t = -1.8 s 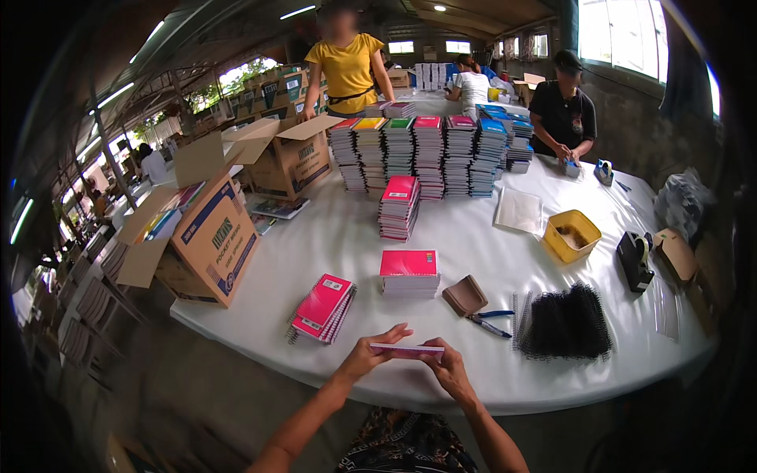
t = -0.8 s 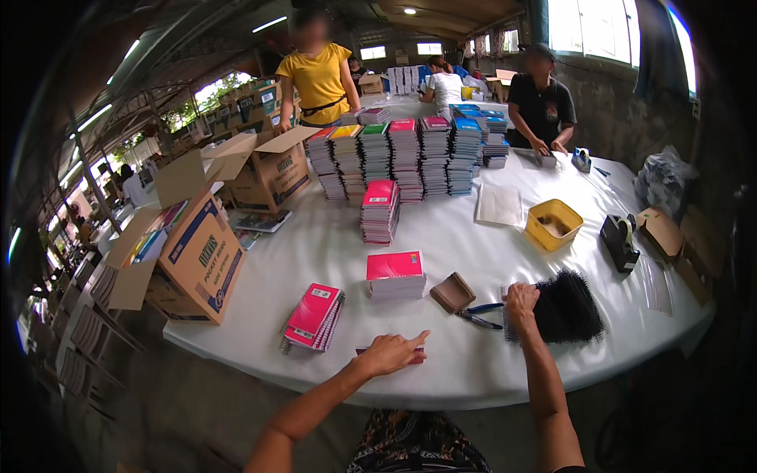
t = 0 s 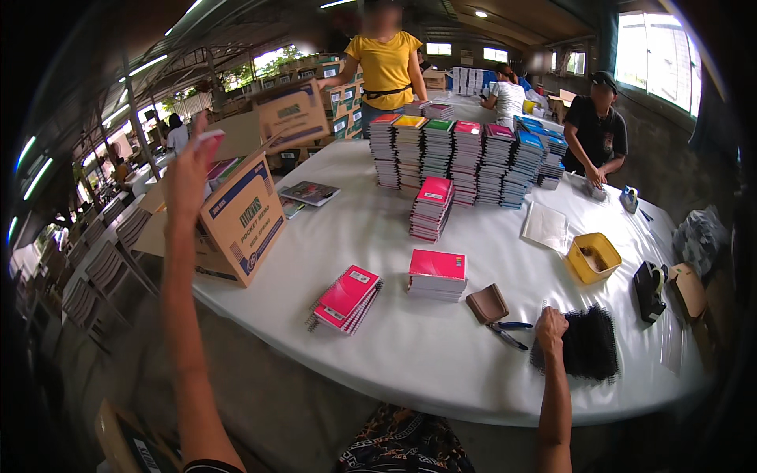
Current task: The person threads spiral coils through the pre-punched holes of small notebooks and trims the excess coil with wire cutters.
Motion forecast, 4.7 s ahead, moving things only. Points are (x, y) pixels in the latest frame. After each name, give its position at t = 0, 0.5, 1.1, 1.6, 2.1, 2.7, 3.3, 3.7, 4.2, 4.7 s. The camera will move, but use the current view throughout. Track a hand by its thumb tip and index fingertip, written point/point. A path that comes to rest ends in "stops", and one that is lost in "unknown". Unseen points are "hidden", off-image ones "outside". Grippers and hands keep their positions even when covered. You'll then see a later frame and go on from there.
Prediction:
pink notebook: (208, 144) (206, 210) (334, 222) (403, 355) (402, 354) (403, 353) (399, 354) (407, 356) (396, 358) (393, 358)
black spiral coil: hidden hidden (528, 327) (475, 341) (469, 346) (466, 354) (468, 356) (471, 362) (463, 360) (460, 359)
left hand: (211, 140)/(205, 119) (233, 200)/(230, 185) (343, 228)/(358, 201) (433, 363)/(441, 335) (434, 358)/(439, 329) (429, 359)/(441, 329) (428, 364)/(440, 327) (337, 243)/(321, 185) (183, 198)/(174, 186) (195, 187)/(184, 179)
right hand: (543, 316)/(545, 317) (550, 315)/(554, 317) (549, 296)/(543, 292) (468, 345)/(466, 338) (450, 347)/(451, 339) (452, 359)/(449, 353) (434, 359)/(435, 344) (434, 358)/(436, 354) (428, 358)/(429, 353) (429, 358)/(429, 353)

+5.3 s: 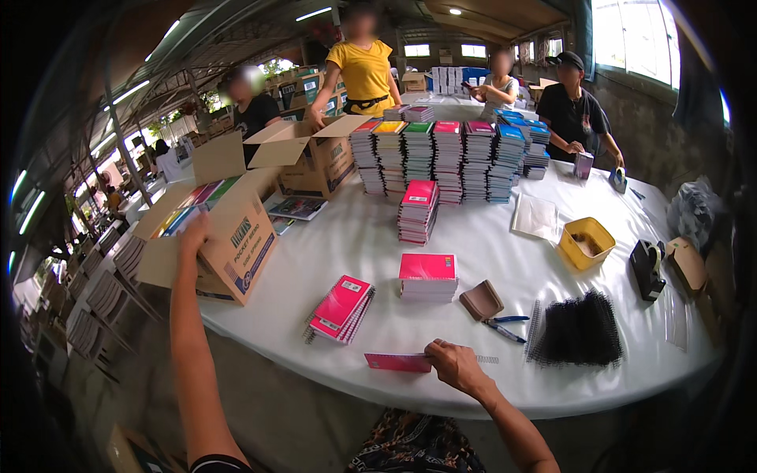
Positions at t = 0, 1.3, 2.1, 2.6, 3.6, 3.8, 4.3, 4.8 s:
pink notebook: (399, 362) (424, 360) (423, 361) (423, 363) stops
black spiral coil: (468, 357) (479, 355) (479, 347) (480, 350) (472, 371) (468, 363) (471, 381) (472, 368)
brown rubbing pad: (481, 300) (481, 300) (481, 300) (481, 300) (481, 300) (491, 299) (489, 296) (443, 343)
left hand: (202, 206)/(190, 192) (434, 361)/(439, 341) (441, 368)/(445, 349) (442, 368)/(445, 351) (439, 373)/(453, 348) (433, 373)/(448, 350) (432, 383)/(456, 358) (423, 372)/(435, 337)
right hand: (432, 359)/(432, 356) (447, 358)/(443, 350) (447, 354)/(445, 349) (448, 362)/(446, 353) (484, 343)/(504, 321) (486, 334)/(508, 303) (485, 324)/(501, 294) (463, 353)/(452, 346)

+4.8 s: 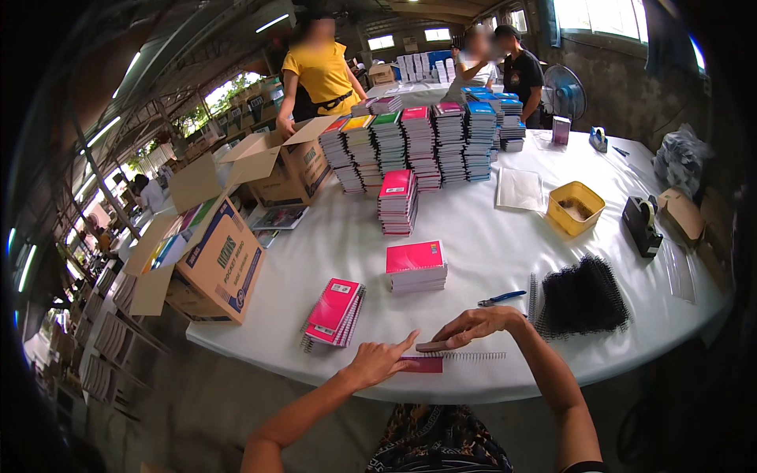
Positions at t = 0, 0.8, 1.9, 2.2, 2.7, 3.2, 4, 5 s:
pink notebook: (409, 364) (416, 358) (425, 353) (426, 354) (418, 341) (428, 328) (417, 322) (328, 314)
black spiral coil: (461, 356) (450, 348) (433, 347) (434, 347) (424, 336) (432, 321) (421, 315) (346, 316)
brown rubbing pad: (438, 344) (439, 339) (420, 337) (444, 298) (478, 265) stops
blue-handled wire cutters: (500, 300) (500, 300) (500, 300) (498, 301) (495, 302) (432, 349) (419, 343) (484, 327)
left hand: (411, 369)/(416, 330) (420, 359)/(417, 325) (414, 349)/(388, 307) (411, 349)/(407, 321) (408, 347)/(404, 323) (422, 342)/(416, 314) (411, 336)/(408, 306) (352, 273)/(346, 279)
right hand: (453, 344)/(438, 337) (461, 342)/(444, 335) (435, 337)/(428, 330) (455, 308)/(453, 295) (500, 312)/(493, 295) (435, 359)/(433, 341) (423, 352)/(423, 344) (326, 373)/(323, 366)

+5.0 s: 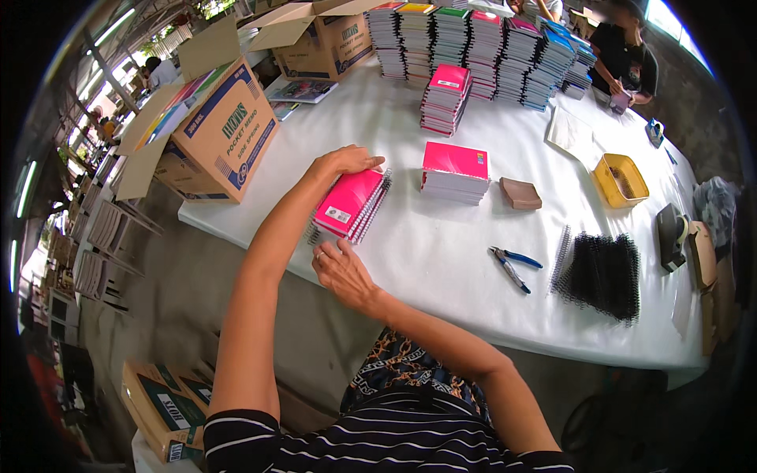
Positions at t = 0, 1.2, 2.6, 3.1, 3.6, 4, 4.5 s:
pink notebook: (455, 161) (461, 195) (451, 257) stops
black spiral coil: hidden (567, 261) (560, 253) (568, 243) (515, 259) (512, 265) (512, 272)
left hand: (384, 160)/(374, 165) (460, 217)/(453, 198) (468, 259)/(478, 225) (471, 261)/(481, 232) (470, 263)/(480, 231) unknown
right hand: (333, 268)/(330, 259) (465, 232)/(466, 233) (568, 232)/(570, 233) (567, 227)/(572, 235) (498, 257)/(501, 250) (491, 264)/(495, 256) (489, 259)/(491, 254)

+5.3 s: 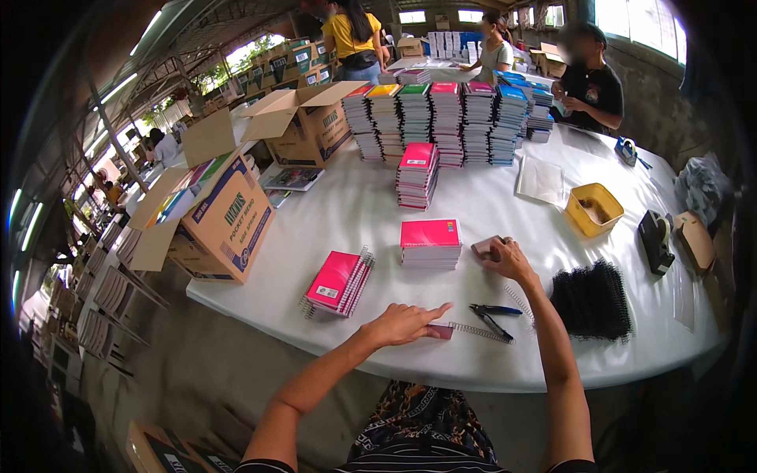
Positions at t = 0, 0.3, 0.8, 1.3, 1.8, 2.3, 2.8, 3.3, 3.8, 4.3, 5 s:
pink notebook: (421, 330) (423, 328) (428, 322) (434, 319) (435, 317) (439, 320) (440, 317) (442, 319) (427, 312) stops
black spiral coil: (473, 330) (469, 328) (469, 331) (460, 317) (453, 315) (448, 317) (443, 312) (445, 312) (433, 307) stops
brown rubbing pad: (487, 248) (455, 317) (447, 309) (452, 300) (455, 297) (443, 306) (441, 301) (450, 292) (472, 278) stops
left hand: (428, 334)/(448, 303) (426, 331)/(432, 286) (428, 327)/(430, 284) (434, 319)/(420, 266) (433, 316)/(405, 269) (434, 319)/(408, 273) (431, 317)/(408, 273) (431, 314)/(420, 280) (420, 311)/(429, 291) (419, 309)/(427, 296) (420, 317)/(428, 294)
right hand: (486, 267)/(490, 249) (474, 311)/(461, 307) (467, 311)/(449, 302) (467, 305)/(449, 297) (468, 299)/(454, 292) (466, 306)/(451, 299) (456, 307)/(447, 299) (463, 297)/(458, 288) (434, 310)/(435, 301) stops

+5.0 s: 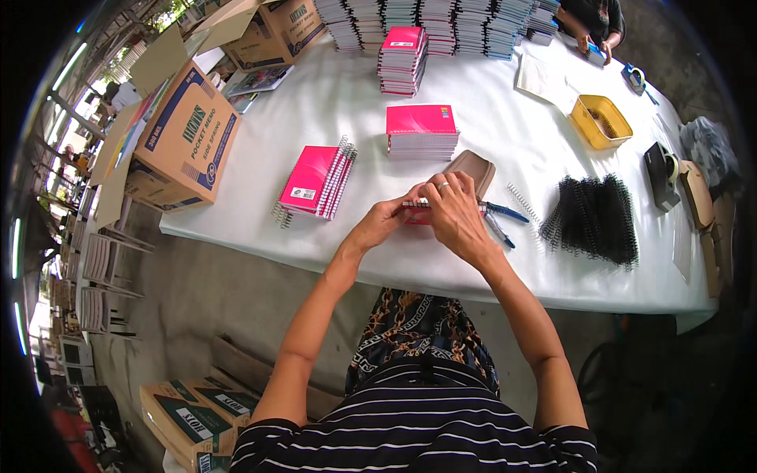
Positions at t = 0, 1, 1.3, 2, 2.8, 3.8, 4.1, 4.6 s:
pink notebook: (426, 214) (415, 199) (419, 197) (345, 172) (316, 176) stops
pink notebook: (421, 119) (421, 119) (421, 119) (421, 119) (421, 119) (419, 121) (428, 128) (424, 224)
black spiral coil: (433, 203) (426, 198) (429, 195) (338, 165) (333, 175) stops
blue-handled wire cutters: (499, 218) (465, 234) (438, 237) (507, 201) stops
left hand: (413, 215)/(421, 188) (421, 220)/(417, 188) (421, 220)/(418, 187) (307, 169)/(315, 140) (342, 151)/(328, 105) (421, 143)/(423, 108) (423, 142)/(436, 109) (409, 226)/(381, 175)
right hand: (428, 207)/(425, 197) (469, 245)/(473, 224) (441, 250)/(443, 228) (371, 202)/(377, 152) (429, 222)/(423, 196) (455, 199)/(450, 185) (484, 161)/(466, 171) (447, 228)/(455, 222)

